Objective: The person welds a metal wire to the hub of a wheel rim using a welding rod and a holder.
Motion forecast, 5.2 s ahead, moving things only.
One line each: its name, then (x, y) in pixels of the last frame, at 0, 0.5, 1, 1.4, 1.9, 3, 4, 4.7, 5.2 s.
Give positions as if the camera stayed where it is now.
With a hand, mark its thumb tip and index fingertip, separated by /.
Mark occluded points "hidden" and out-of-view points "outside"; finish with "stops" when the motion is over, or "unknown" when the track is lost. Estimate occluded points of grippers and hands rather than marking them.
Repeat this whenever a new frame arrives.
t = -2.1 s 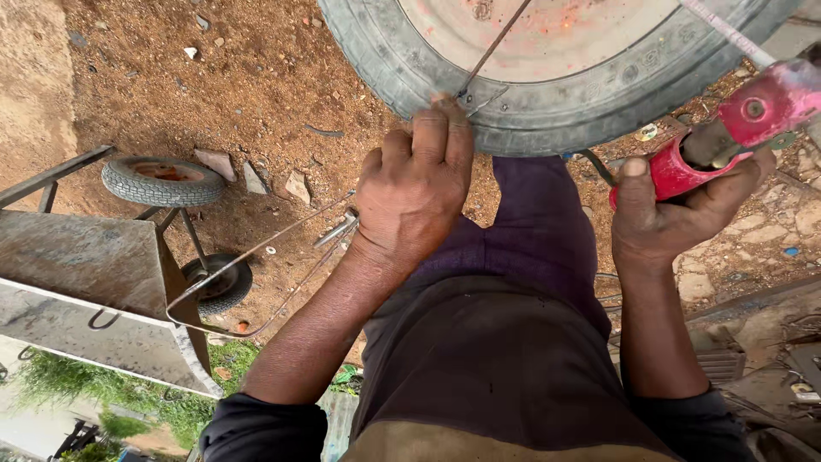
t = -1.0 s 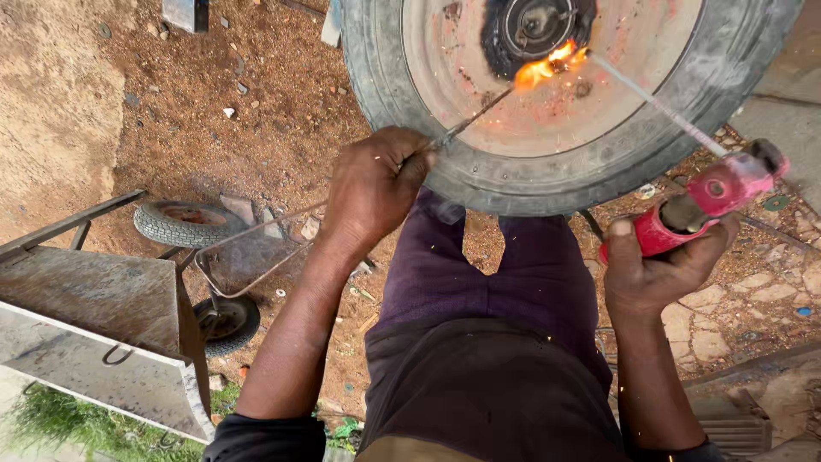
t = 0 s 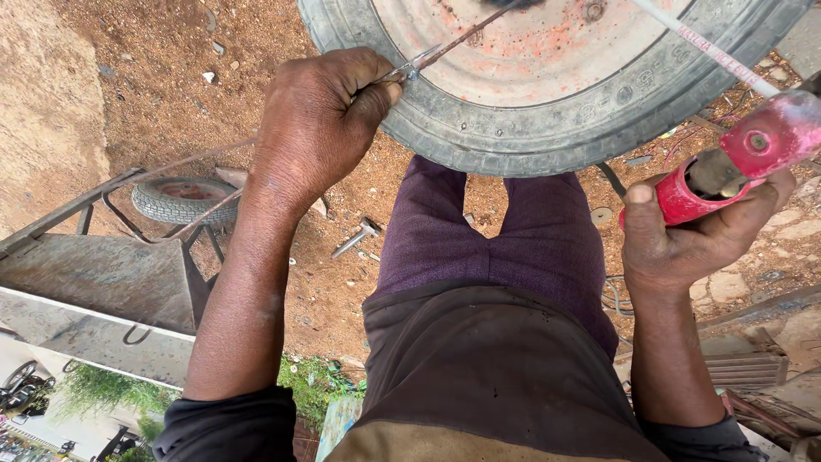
red electrode holder with welding rod: (715, 173) (706, 168) (699, 161) (694, 160) (690, 164) (691, 160) (683, 157) stops
long bent metal wire: (289, 128) (311, 146) (336, 164) (348, 172) (349, 171) (354, 161) (342, 159) (319, 158) (314, 161)
left hand: (398, 87)/(389, 79) (411, 98)/(405, 89) (433, 114)/(427, 109) (452, 117)/(442, 111) (444, 126)/(437, 115) (450, 120)/(440, 114) (439, 119)/(416, 114) (429, 117)/(414, 109) (425, 113)/(414, 104)
right hand: (632, 189)/(715, 170) (640, 184)/(706, 176) (642, 177)/(706, 167) (637, 182)/(700, 171) (636, 184)/(702, 173) (635, 180)/(698, 167) (632, 181)/(688, 165) (632, 176)/(701, 159) (626, 174)/(684, 160)

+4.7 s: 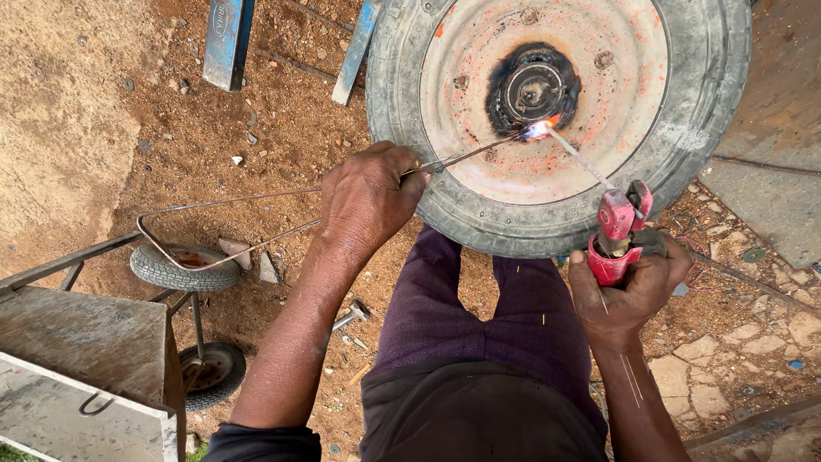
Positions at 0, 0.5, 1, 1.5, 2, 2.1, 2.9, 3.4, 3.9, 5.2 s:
red electrode holder with welding rod: (614, 241) (611, 240) (614, 241) (614, 241) (630, 251) (636, 255) (664, 269) (639, 251) (632, 248) (610, 241)
long bent metal wire: (336, 196) (332, 198) (332, 199) (334, 200) (338, 201) (337, 198) (336, 183) (344, 189) (336, 201) (355, 213)
left hand: (424, 180)/(414, 174) (422, 178)/(414, 171) (420, 180)/(412, 172) (421, 181)/(414, 176) (426, 183)/(418, 177) (425, 182)/(416, 178) (427, 173)/(419, 178) (434, 165)/(421, 169) (437, 174)/(424, 170) (440, 182)/(434, 179)
right hand: (576, 254)/(623, 246) (571, 252)/(612, 245) (575, 253)/(617, 245) (575, 252)/(617, 245) (579, 257)/(628, 255) (584, 262)/(631, 265) (604, 276)/(662, 270) (591, 264)/(638, 266) (590, 258)/(634, 256) (579, 256)/(619, 245)

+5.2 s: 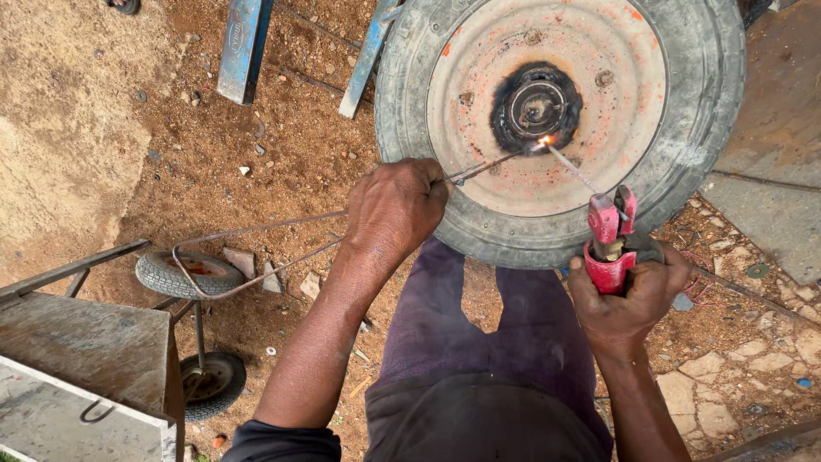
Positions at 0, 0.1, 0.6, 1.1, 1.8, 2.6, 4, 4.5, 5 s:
red electrode holder with welding rod: (608, 248) (613, 253) (613, 247) (614, 246) (619, 253) (627, 253) (594, 217) (595, 213) (636, 233)
long bent metal wire: (359, 217) (359, 217) (363, 224) (365, 223) (374, 227) (377, 229) (359, 242) (349, 234) (338, 217)
left hand: (442, 188)/(436, 185) (443, 187)/(436, 185) (450, 191)/(438, 188) (448, 191)/(438, 187) (442, 215)/(431, 162) (424, 210)/(426, 191) (407, 207)/(397, 208) (399, 197)/(392, 196) (394, 202)/(390, 192)
right hand: (577, 263)/(616, 252) (580, 264)/(619, 254) (577, 259)/(619, 256) (579, 262)/(614, 254) (585, 268)/(623, 261) (581, 268)/(633, 259) (569, 246)/(610, 247) (564, 240)/(608, 243) (592, 250)/(630, 250)

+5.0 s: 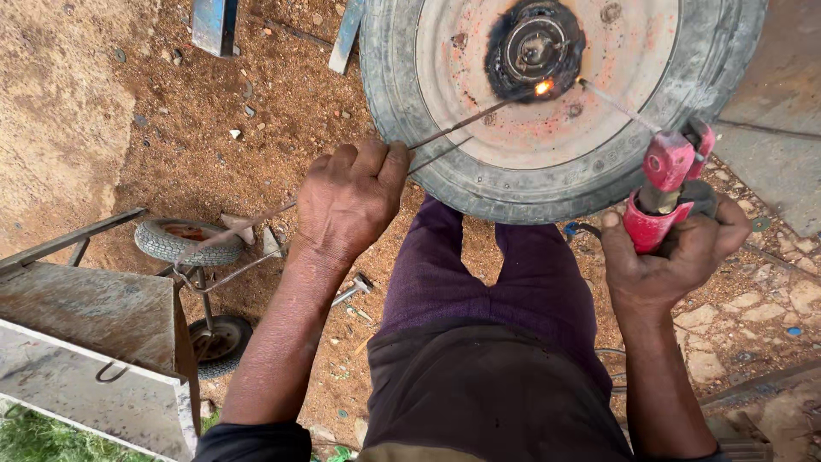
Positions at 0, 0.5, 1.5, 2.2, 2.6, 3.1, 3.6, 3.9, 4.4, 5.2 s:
red electrode holder with welding rod: (658, 196) (659, 211) (650, 225) (643, 151) (644, 135) (641, 130) (637, 132) (639, 132) (654, 142) (621, 139)
long bent metal wire: (341, 184) (378, 208) (426, 263) (430, 255) (434, 242) (432, 244) (384, 228) (355, 193) (345, 180) (347, 181)
left hand: (401, 166)/(397, 156) (406, 177)/(405, 189) (448, 255)/(447, 230) (442, 252)/(435, 208) (478, 231)/(458, 182) (463, 229)/(460, 177) (421, 206)/(429, 155) (406, 183)/(414, 137) (394, 166)/(417, 121) (405, 170)/(416, 132)
right hand: (609, 214)/(650, 214) (610, 226)/(656, 227) (611, 245)/(662, 241) (611, 191)/(662, 183) (614, 178)/(659, 175) (608, 175)/(654, 171) (603, 172)/(651, 163) (604, 173)/(648, 163) (609, 177)/(658, 174) (588, 174)/(630, 170)

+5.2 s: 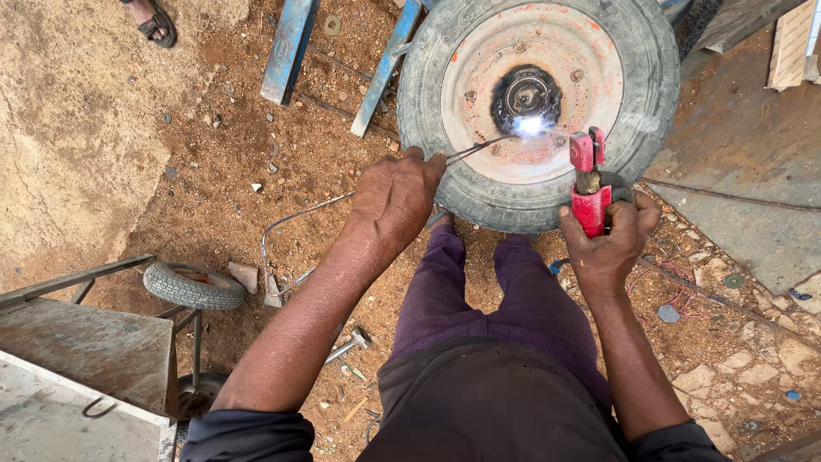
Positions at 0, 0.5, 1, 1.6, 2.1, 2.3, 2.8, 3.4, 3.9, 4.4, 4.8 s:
red electrode holder with welding rod: (589, 184) (620, 196) (606, 176) (645, 166) (624, 149) (620, 153) (619, 157) (623, 162) (612, 165) (610, 166) (611, 151)
right hand: (567, 212)/(598, 207) (587, 217)/(621, 211) (582, 208)/(621, 191) (602, 202)/(634, 191) (594, 193)/(633, 182) (594, 196)/(630, 186) (593, 199)/(631, 190) (594, 201)/(631, 190) (587, 204)/(624, 193) (591, 207)/(625, 196) (589, 195)/(626, 186)

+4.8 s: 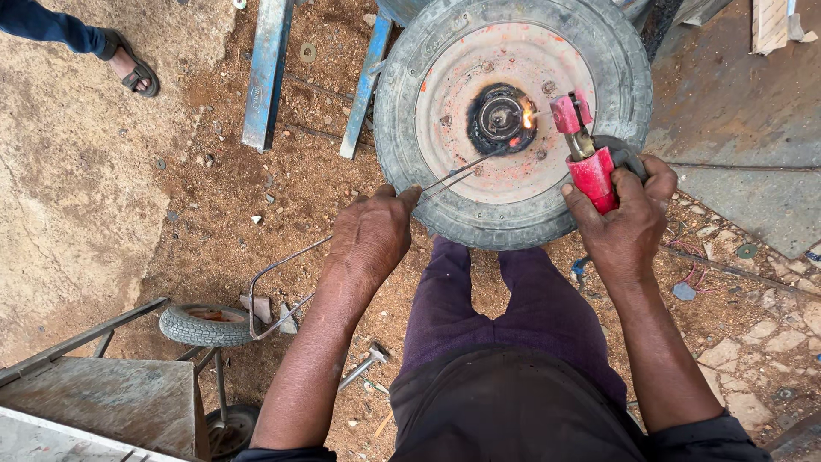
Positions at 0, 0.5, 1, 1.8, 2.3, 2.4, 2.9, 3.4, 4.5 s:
red electrode holder with welding rod: (582, 148) (582, 146) (588, 144) (606, 145) (609, 231) (603, 234) (559, 229) (554, 221) (543, 228)
long bent metal wire: (364, 225) (363, 224) (365, 224) (364, 225) (350, 216) (356, 208) (360, 207) (366, 206) (359, 183)
left hand: (396, 215)/(415, 187) (396, 214)/(415, 187) (398, 214)/(417, 189) (397, 216)/(416, 189) (397, 198)/(421, 178) (395, 192)/(421, 172) (399, 200)/(423, 175) (404, 198)/(424, 174) (391, 187)/(418, 167)
right hand: (567, 194)/(602, 180) (567, 193)/(604, 183) (572, 192)/(608, 178) (581, 188)/(618, 177) (574, 246)/(590, 250) (569, 250)/(580, 255) (518, 252)/(546, 254) (515, 247)/(543, 248) (509, 253)/(538, 256)

